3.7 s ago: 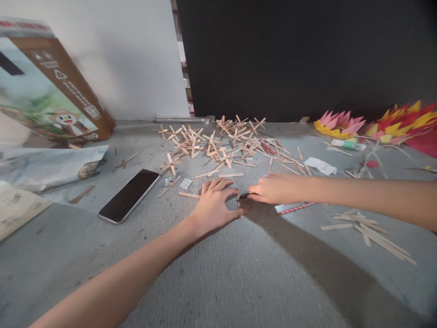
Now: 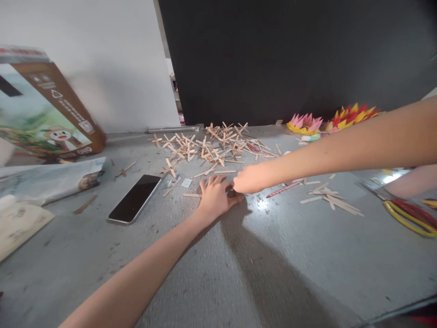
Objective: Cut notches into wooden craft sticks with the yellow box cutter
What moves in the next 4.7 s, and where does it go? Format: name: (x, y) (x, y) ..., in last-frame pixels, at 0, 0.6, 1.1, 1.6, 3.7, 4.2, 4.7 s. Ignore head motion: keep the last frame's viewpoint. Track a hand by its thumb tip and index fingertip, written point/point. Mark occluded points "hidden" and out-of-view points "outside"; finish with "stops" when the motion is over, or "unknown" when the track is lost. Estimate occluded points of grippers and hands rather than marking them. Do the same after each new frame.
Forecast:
yellow box cutter: (233, 191) (259, 183) (264, 186) (251, 185) hidden hidden hidden
left hand: (243, 197)/(236, 188) (243, 196)/(234, 190) (239, 197)/(234, 179) (238, 198)/(238, 178) (245, 202)/(239, 192) stops
right hand: (248, 193)/(248, 196) (239, 193)/(252, 192) (253, 187)/(256, 190) (239, 192)/(245, 194) unknown

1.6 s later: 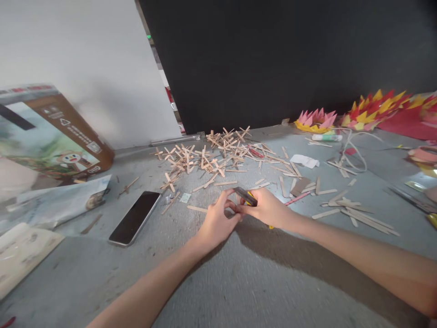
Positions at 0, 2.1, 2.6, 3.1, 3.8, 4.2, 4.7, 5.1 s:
yellow box cutter: (251, 200) hidden hidden hidden (260, 193) (255, 202) (259, 198) (258, 199)
left hand: (238, 215)/(237, 193) (247, 218)/(241, 206) (249, 215)/(240, 207) (248, 216)/(238, 207) (249, 218)/(238, 203) (241, 216)/(240, 196) (244, 214)/(237, 192) (244, 212)/(237, 189)

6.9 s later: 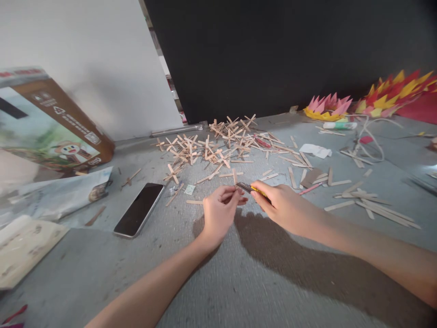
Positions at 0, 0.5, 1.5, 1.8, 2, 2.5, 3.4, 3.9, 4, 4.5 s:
yellow box cutter: (257, 190) (255, 199) (255, 203) (262, 215) (265, 206) (266, 180) (259, 191) (254, 195) (254, 195) (244, 191)
notched wooden craft stick: (235, 180) (233, 182) (231, 181) (231, 181) (233, 181) (240, 190) (223, 185) (230, 185) stops
left hand: (242, 190)/(240, 193) (240, 191)/(238, 195) (238, 191)/(237, 195) (238, 190)/(236, 194) (241, 188)/(238, 191) (241, 189)/(243, 196) (235, 183)/(231, 187) (239, 188)/(243, 199) stops
right hand: (254, 196)/(257, 202) (248, 199)/(253, 208) (246, 199)/(250, 209) (246, 194)/(245, 202) (251, 185)/(247, 193) (250, 182)/(262, 191) (250, 187)/(249, 190) (248, 197)/(241, 197) (248, 197)/(242, 196) (254, 199)/(244, 192)

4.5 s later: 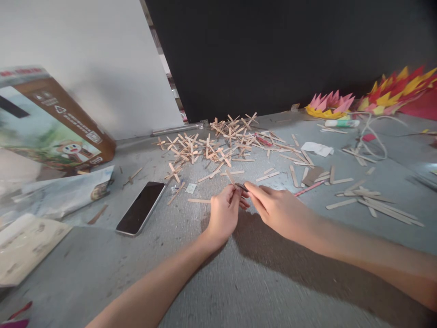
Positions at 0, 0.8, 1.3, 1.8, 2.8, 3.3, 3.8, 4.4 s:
yellow box cutter: (246, 190) (245, 189) (245, 189) (245, 190) (248, 192) (264, 219) (273, 231) (273, 231)
notched wooden craft stick: (231, 181) (232, 181) (233, 179) (234, 179) (235, 181) (232, 182) (221, 178) (226, 178)
left hand: (241, 188)/(245, 200) (241, 188)/(245, 201) (242, 189)/(245, 202) (243, 190)/(245, 203) (241, 192)/(246, 203) (239, 191)/(241, 201) (230, 180)/(226, 180) (238, 183)/(229, 179)
right hand: (256, 198)/(245, 191) (262, 201)/(248, 193) (259, 199)/(247, 191) (259, 200)/(247, 191) (252, 198)/(251, 201) (248, 195)/(251, 205) unknown

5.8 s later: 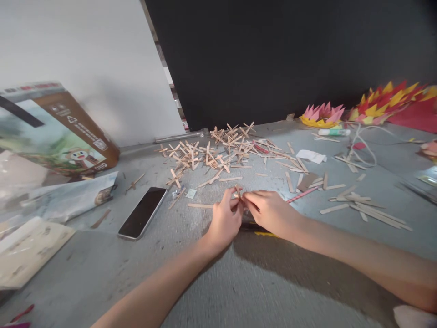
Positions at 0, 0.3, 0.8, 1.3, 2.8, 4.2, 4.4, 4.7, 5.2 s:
notched wooden craft stick: (238, 193) (233, 191) (234, 190) (230, 187) (239, 191) (244, 188) (244, 188) (244, 190) (244, 192)
thin wooden craft stick: (242, 199) (238, 195) (242, 198) (240, 194) (244, 202) (239, 177) (239, 179) (238, 181) (240, 183)
left hand: (243, 202)/(243, 193) (240, 199)/(237, 190) (238, 196)/(235, 187) (233, 190)/(229, 184) (241, 197)/(242, 193) (246, 198)/(251, 196) (248, 198)/(251, 198) (248, 197)/(251, 201) (248, 199)/(246, 210)
right hand: (248, 201)/(247, 209) (245, 202)/(252, 208) (249, 204)/(254, 214) (247, 201)/(253, 214) (252, 210)/(261, 223) (252, 181)/(247, 184) (252, 183)/(245, 184) (253, 186)/(246, 187) (258, 190)/(245, 189)

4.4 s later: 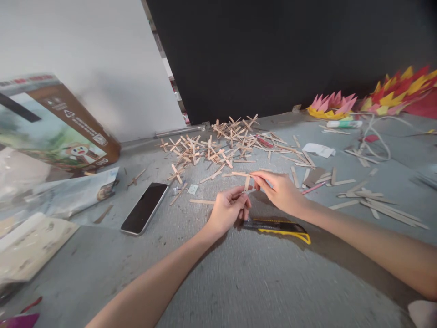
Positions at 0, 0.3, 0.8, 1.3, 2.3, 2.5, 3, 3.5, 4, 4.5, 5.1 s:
thin wooden craft stick: (242, 174) (241, 177) (243, 178) (241, 179) (243, 174) (241, 176) (243, 179) (241, 179) (238, 183) (236, 189) (238, 187)
left hand: (251, 194)/(254, 194) (251, 193)/(254, 197) (252, 195)/(250, 206) (251, 195)/(251, 206) (251, 194)/(238, 177) (252, 195)/(232, 170) (252, 197)/(236, 177) (253, 198)/(236, 179) (251, 197)/(233, 185) (250, 194)/(232, 187) (248, 191)/(236, 182)
right hand: (255, 179)/(248, 179) (257, 182)/(249, 183) (262, 186)/(248, 185) (260, 188)/(249, 189) (256, 182)/(252, 179) (256, 183)/(253, 183) (254, 186)/(253, 189) (254, 186)/(254, 192) (252, 189)/(252, 195) (252, 194)/(249, 197) (251, 194)/(247, 194)

